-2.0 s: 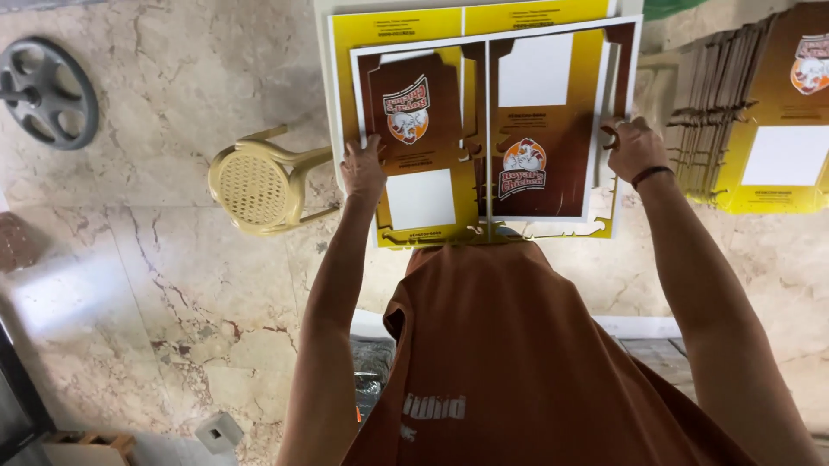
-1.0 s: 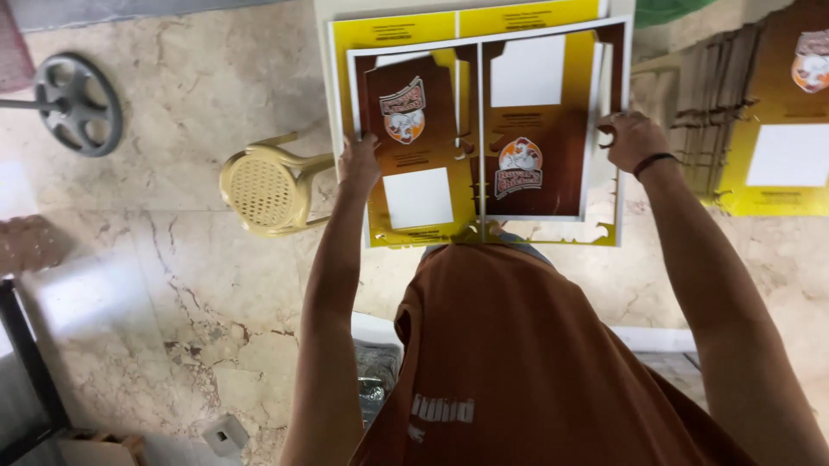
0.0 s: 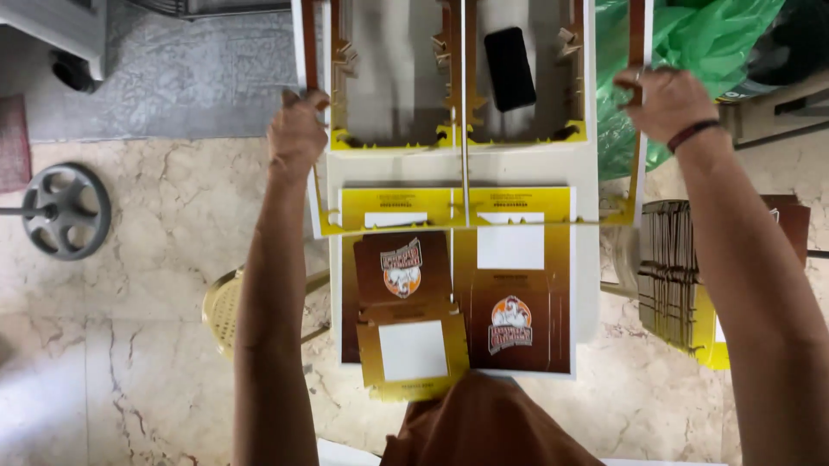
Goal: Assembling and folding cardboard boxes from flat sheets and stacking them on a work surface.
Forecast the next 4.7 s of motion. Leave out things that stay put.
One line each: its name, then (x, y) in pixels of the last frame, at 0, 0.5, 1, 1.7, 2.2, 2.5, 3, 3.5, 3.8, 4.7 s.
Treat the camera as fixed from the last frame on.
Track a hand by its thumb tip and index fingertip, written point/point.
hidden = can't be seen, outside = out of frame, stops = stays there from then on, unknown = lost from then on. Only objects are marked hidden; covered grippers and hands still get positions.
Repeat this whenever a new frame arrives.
die-cut cardboard waste frame: (465, 91) (449, 40) (458, 60) (448, 81) stops
bunch of flat brown-yellow box blanks: (408, 313) (408, 313) (408, 313) (408, 313) (406, 304) (433, 339) (578, 354) outside (746, 278) (746, 278)
left hand: (311, 122)/(330, 104) (308, 47)/(327, 25) (351, 66)/(347, 48) (337, 301)/(307, 276) (369, 354)/(359, 339) (409, 406)/(401, 378) (540, 436)/(532, 391) (529, 394)/(526, 365) (466, 425)/(448, 405) (467, 456)/(450, 438)
right hand: (621, 107)/(614, 80) (594, 35)/(596, 8) (585, 59)/(592, 36) (503, 282)/(508, 272) (455, 381)/(458, 347) (532, 378)/(507, 380) (611, 429)/(606, 423) outside (690, 403)/(687, 411) (682, 261)/(675, 247)

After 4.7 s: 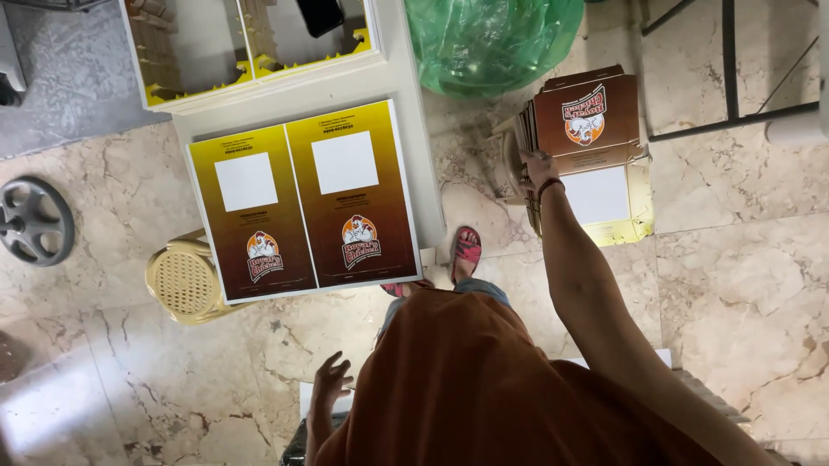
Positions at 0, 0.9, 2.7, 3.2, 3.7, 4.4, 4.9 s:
printed two-panel cardboard sheets: (302, 203) (309, 202) (331, 210) (333, 207) (309, 221) (304, 217) (300, 235)
left hand: (348, 361)/(341, 351) (235, 283)/(233, 276) unknown
right hand: (528, 158)/(525, 146) (436, 251)/(445, 248) (427, 250)/(437, 250) (430, 247)/(448, 246) (397, 260)/(411, 253) (391, 276)/(404, 277) (402, 286)/(415, 288)

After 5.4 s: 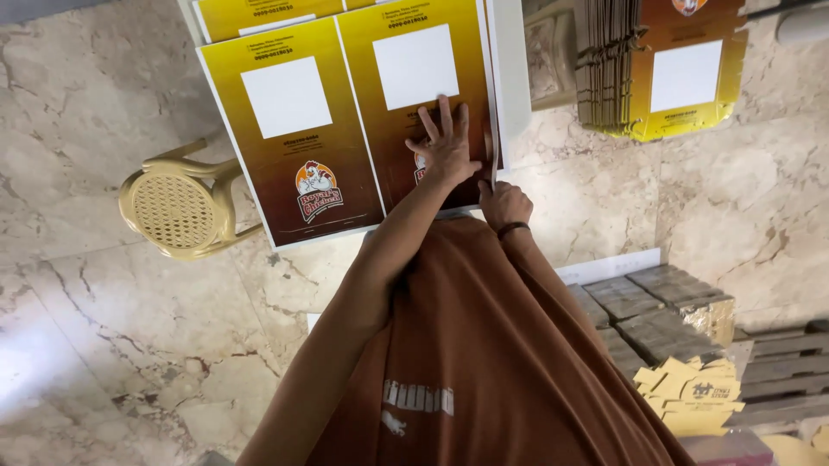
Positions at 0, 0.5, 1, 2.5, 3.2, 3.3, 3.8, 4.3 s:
left hand: (477, 166)/(464, 109) (480, 165)/(466, 101) (479, 109)/(457, 52) (463, 105)/(457, 44) (455, 106)/(454, 51) (458, 105)/(453, 62) (460, 101)/(456, 54) (408, 162)/(411, 126)
right hand: (477, 182)/(498, 192) (478, 175)/(485, 195) (481, 142)/(495, 160) (483, 92)/(472, 120) (466, 59)/(477, 90) (457, 51)/(470, 84) (462, 41)/(473, 71) (527, 204)/(515, 213)

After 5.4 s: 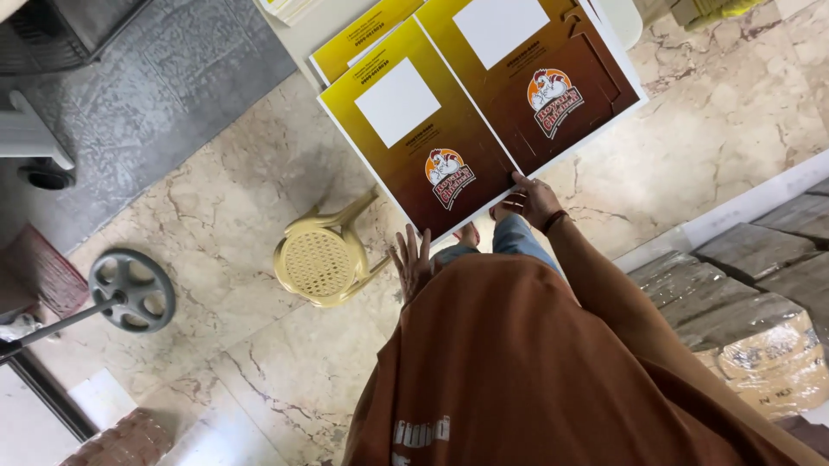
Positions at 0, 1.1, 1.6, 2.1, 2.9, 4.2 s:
printed two-panel cardboard sheets: (469, 97) (480, 110) (470, 113) (473, 108) (472, 112) (486, 128)
left hand: (440, 252)/(428, 228) (535, 151)/(529, 75) (501, 184)/(507, 151) (458, 248)/(462, 238) (490, 180)/(482, 120) (460, 209)/(451, 148)
right hand: (511, 173)/(522, 187) (517, 174)/(530, 201) (511, 178)/(517, 198) (503, 195)/(515, 204) (512, 192)/(514, 202) (445, 235)/(446, 254)

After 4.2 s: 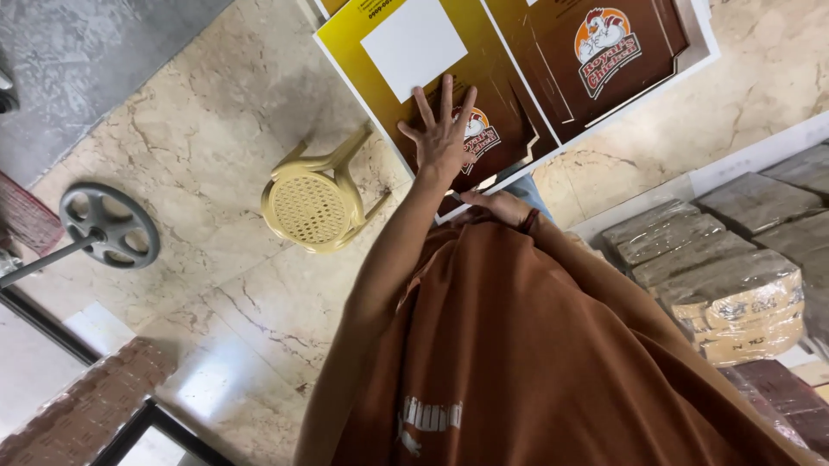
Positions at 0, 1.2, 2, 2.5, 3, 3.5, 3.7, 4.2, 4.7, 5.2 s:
printed two-panel cardboard sheets: (518, 65) (499, 22) (482, 20) (474, 22) (492, 29) (502, 40) (505, 43) (507, 28) stops
left hand: (474, 160)/(472, 87) (422, 151)/(434, 159) (382, 106)/(422, 132) (374, 117)/(398, 131) (396, 105)/(405, 120) (423, 175)/(439, 169) (438, 181)/(448, 167) (417, 140)/(389, 125) (497, 56)/outside (492, 61)/(441, 0)
right hand: (459, 194)/(458, 213) (427, 148)/(454, 156) (399, 124)/(438, 131) (391, 125)/(432, 135) (391, 104)/(403, 114) (495, 84)/(522, 79) (523, 102)/(577, 98) (499, 83)/(541, 104) (520, 58)/(513, 98) (524, 48)/(532, 74)

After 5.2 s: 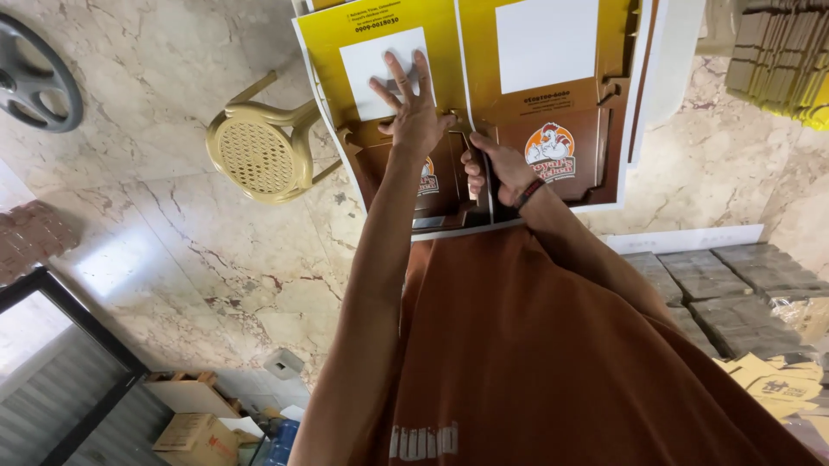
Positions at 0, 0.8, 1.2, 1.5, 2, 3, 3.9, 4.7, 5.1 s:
left hand: (451, 118)/(417, 52) (472, 145)/(465, 157) (483, 129)/(489, 150) (472, 126)/(492, 142) (478, 105)/(488, 127) (464, 123)/(479, 140) (466, 120)/(478, 139) (473, 131)/(481, 132) (460, 116)/(474, 135)
right hand: (470, 135)/(468, 161) (451, 183)/(490, 184) (481, 125)/(507, 146) (481, 120)/(511, 148) (487, 117)/(511, 143) (460, 117)/(502, 131) (481, 116)/(485, 114) outside (593, 70)/(590, 64)

